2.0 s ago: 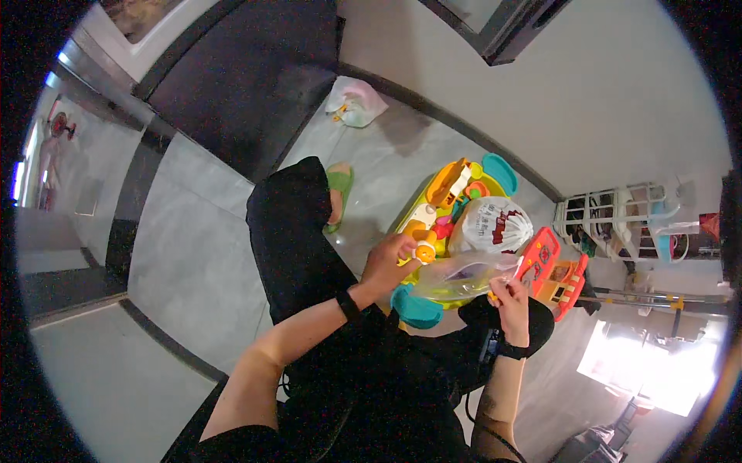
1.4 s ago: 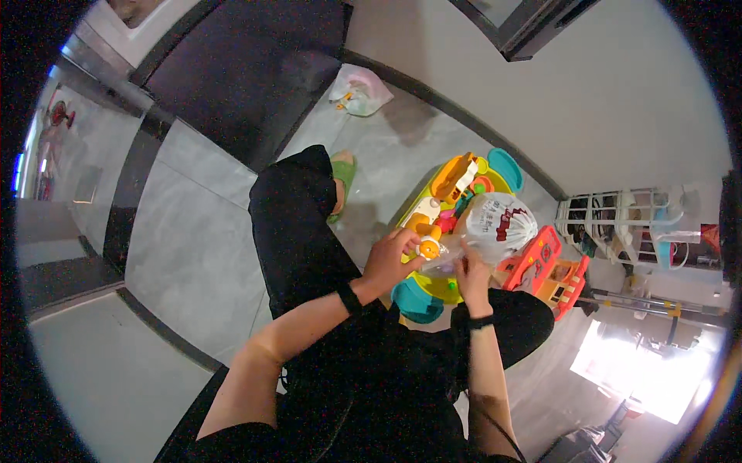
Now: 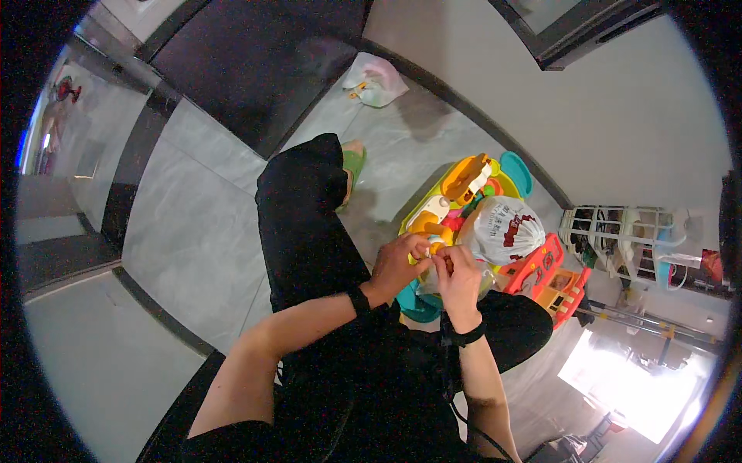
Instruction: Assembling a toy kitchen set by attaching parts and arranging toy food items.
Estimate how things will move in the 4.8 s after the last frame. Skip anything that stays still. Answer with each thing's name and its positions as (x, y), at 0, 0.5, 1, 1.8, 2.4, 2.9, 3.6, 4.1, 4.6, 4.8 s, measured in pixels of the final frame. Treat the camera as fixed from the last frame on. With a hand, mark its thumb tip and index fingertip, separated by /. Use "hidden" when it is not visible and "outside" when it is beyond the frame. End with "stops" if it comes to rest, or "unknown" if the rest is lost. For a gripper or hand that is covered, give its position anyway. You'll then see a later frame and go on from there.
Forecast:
small orange toy piece: (448, 265) (445, 263) (446, 265) (446, 265) (446, 267) (446, 266) (461, 273) (457, 274) stops

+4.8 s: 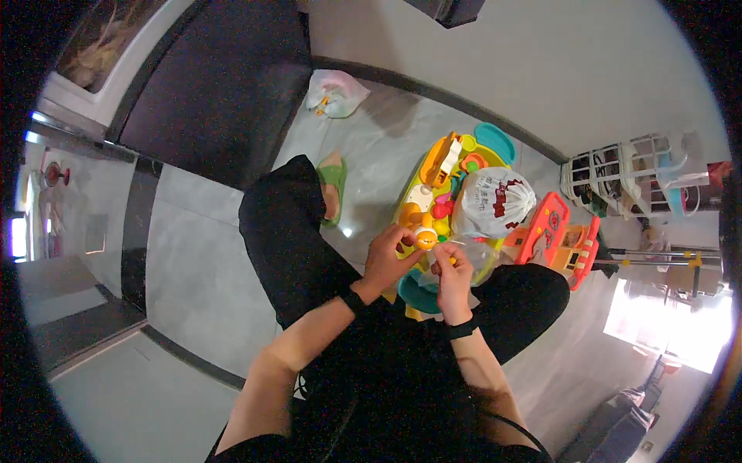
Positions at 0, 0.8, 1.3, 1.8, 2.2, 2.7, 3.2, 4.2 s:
left hand: (423, 250)/(412, 241) (420, 249)/(411, 239) (422, 247)/(410, 239) (416, 246)/(407, 237) (412, 246)/(404, 238) (408, 246)/(402, 238) (409, 247)/(404, 239) (419, 276)/(423, 274)
right hand: (439, 248)/(438, 249) (432, 251)/(437, 245) (444, 251)/(438, 243) (436, 250)/(428, 246) (433, 247)/(426, 243) (431, 253)/(430, 245) (433, 254)/(433, 248) (445, 266)/(442, 248)

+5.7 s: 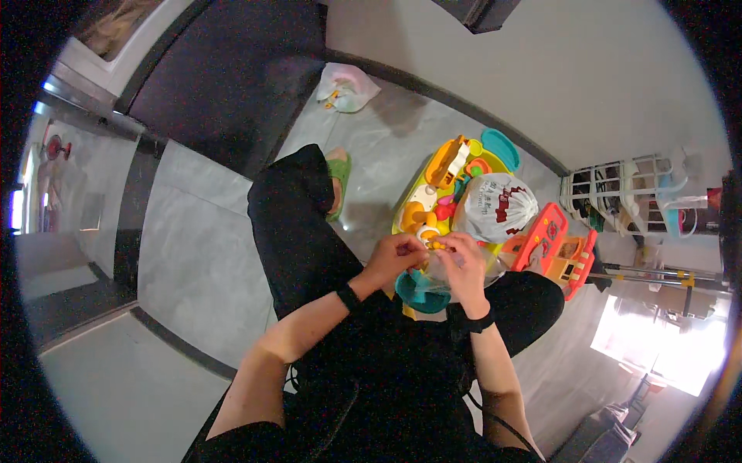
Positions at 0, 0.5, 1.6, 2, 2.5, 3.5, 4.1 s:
small orange toy piece: (439, 244) (438, 238) (445, 237) (444, 240) (443, 240) (454, 241) (454, 250)
small orange toy piece: hidden (426, 233) (430, 233) (431, 234) (431, 233) hidden (399, 224)
left hand: (425, 255)/(422, 255) (424, 251)/(418, 237) (422, 240)/(419, 232) (421, 241)/(423, 232) (417, 241)/(424, 230) (414, 238)/(416, 230) (393, 209)/(397, 212)
right hand: (440, 252)/(442, 241) (441, 244)/(441, 233) (447, 243)/(451, 234) (446, 246)/(450, 237) (445, 244)/(448, 235) (458, 243)/(457, 231) (449, 258)/(457, 243)

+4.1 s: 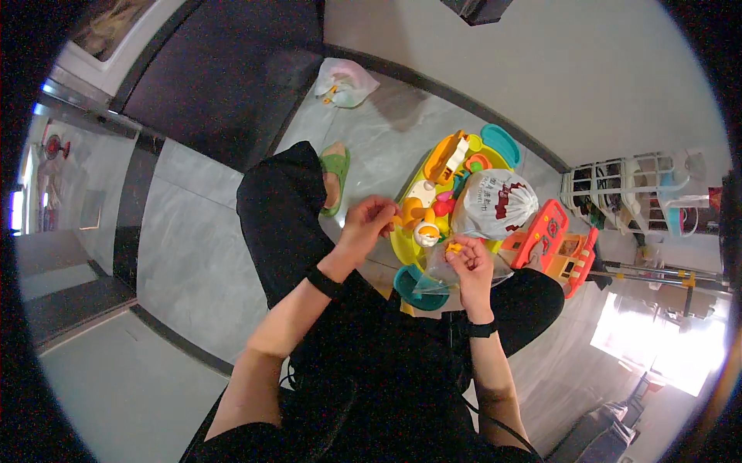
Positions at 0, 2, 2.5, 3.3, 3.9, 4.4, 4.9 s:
small orange toy piece: (453, 247) hidden hidden (407, 252) (418, 247) (417, 242) (422, 241)
small orange toy piece: (397, 220) hidden hidden (407, 232) (402, 232) (407, 231) (400, 230)
left hand: (391, 205)/(395, 208) (425, 238)/(420, 231) (404, 237)/(399, 226) (404, 241)/(411, 219) (398, 240)/(405, 219) stops
right hand: (448, 255)/(456, 240) (440, 242)/(441, 233) (426, 234)/(424, 229) (397, 251)/(406, 248) (407, 243)/(414, 241) (411, 243)/(415, 237) (413, 240)/(419, 232)

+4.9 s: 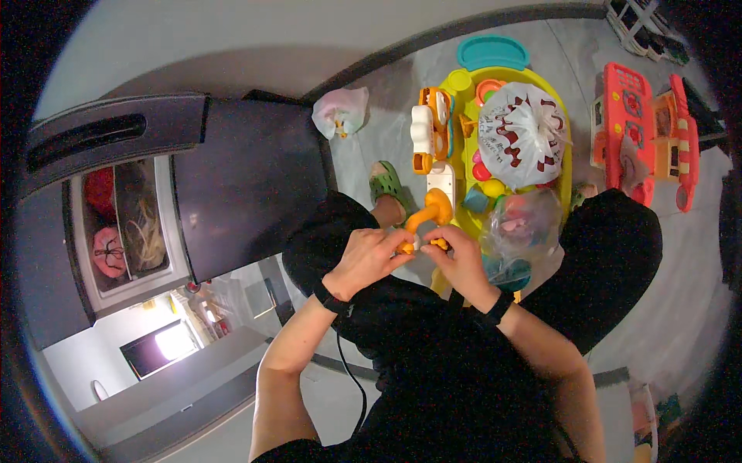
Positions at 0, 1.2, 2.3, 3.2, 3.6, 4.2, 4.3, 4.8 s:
small orange toy piece: (439, 243) (461, 240) (450, 240) (438, 236) (450, 231) (446, 237) (447, 238) (452, 231)
left hand: (412, 256)/(407, 240) (432, 243)/(437, 246) (463, 234)/(458, 226) (459, 236)/(457, 235) (458, 235)/(456, 232) stops
right hand: (428, 248)/(431, 236) (457, 249)/(458, 237) (458, 243)/(452, 236) (447, 237)/(434, 228) (460, 233)/(447, 224) (454, 239)/(450, 231) (457, 241)/(451, 234) (461, 236)/(459, 230)

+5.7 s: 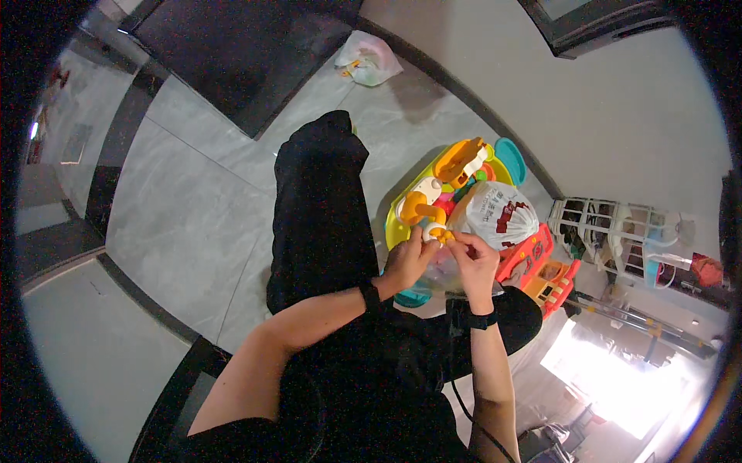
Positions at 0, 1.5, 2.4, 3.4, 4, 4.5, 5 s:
left hand: (436, 243)/(423, 235) (431, 239)/(423, 224) (432, 240)/(421, 220) (431, 240)/(421, 220) (431, 237)/(428, 238) (422, 229)/(430, 252) (423, 229)/(428, 252)

